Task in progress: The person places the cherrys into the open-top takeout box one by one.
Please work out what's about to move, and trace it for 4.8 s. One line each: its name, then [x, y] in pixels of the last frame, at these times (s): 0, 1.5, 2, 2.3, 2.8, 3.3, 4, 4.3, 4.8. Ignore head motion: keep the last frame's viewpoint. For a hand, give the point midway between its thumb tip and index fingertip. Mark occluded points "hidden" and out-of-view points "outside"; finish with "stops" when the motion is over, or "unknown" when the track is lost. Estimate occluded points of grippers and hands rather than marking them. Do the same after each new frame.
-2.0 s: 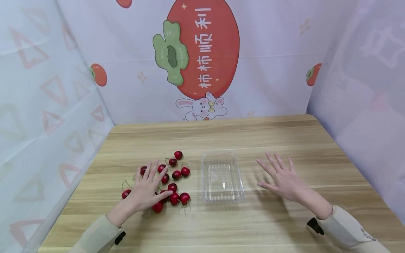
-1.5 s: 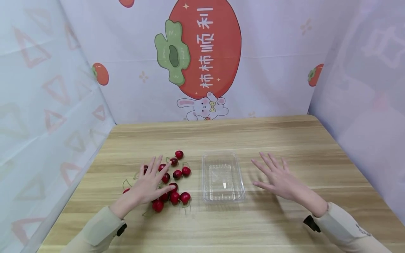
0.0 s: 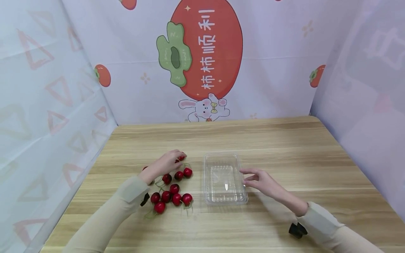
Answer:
pair of red cherries: [184, 174] [183, 175] [189, 176] [190, 176] [189, 170] [194, 161] [206, 162] [210, 165] [212, 167]
left hand: [184, 161] [188, 167] [189, 164] [188, 164] [186, 161] [187, 152] [198, 153] [201, 155] [205, 158]

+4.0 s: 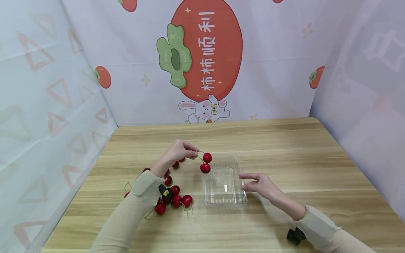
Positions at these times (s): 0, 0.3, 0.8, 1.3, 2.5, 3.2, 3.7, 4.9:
pair of red cherries: [206, 163] [210, 166] [212, 168] [212, 170] stops
left hand: [198, 154] [201, 156] [205, 159] [206, 162] [204, 164] [197, 175] [191, 186] [186, 210]

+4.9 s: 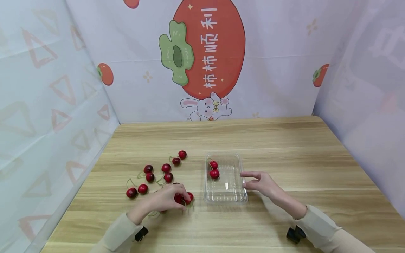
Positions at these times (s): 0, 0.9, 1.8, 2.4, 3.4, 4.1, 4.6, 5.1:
pair of red cherries: [184, 198] [185, 198] [186, 197] [192, 187] [211, 184] [214, 187] stops
left hand: [187, 207] [188, 209] [187, 192] [189, 178] [206, 174] [208, 179] [207, 179] [203, 177]

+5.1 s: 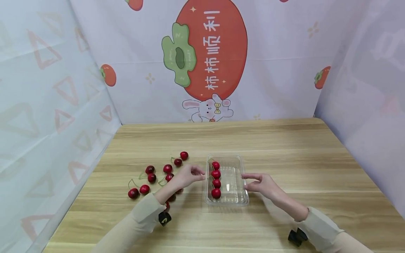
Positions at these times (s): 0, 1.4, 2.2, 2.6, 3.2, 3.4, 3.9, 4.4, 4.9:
left hand: [205, 177] [169, 177] [160, 178] [160, 179] [160, 180] [161, 180] [161, 180] [160, 179] [162, 174]

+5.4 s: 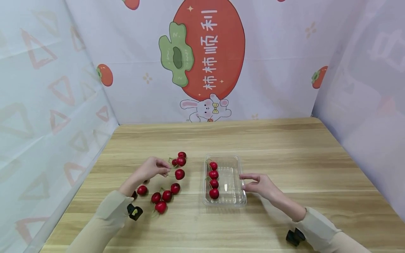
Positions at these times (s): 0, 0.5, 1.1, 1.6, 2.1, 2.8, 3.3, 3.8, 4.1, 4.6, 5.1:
pair of red cherries: [180, 168] [193, 165] [209, 164] [218, 167] [219, 171] [221, 171] [226, 173] stops
left hand: [169, 170] [182, 168] [199, 165] [209, 167] [212, 170] [215, 169] [210, 164] [194, 156] [186, 153] [176, 152] [172, 155]

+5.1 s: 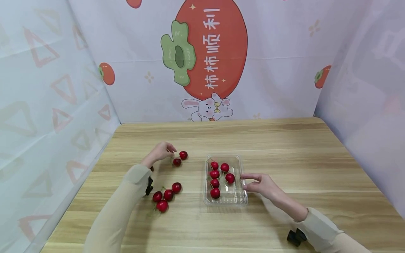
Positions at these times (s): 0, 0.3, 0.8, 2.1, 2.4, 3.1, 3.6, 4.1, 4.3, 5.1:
pair of red cherries: [180, 159] [180, 159] [180, 159] [184, 158] [185, 156] [187, 151] [192, 151] [202, 155] [206, 157] [220, 176]
left hand: [174, 154] [173, 157] [172, 158] [173, 158] [174, 157] [175, 153] [180, 153] [190, 157] [195, 159] [209, 176]

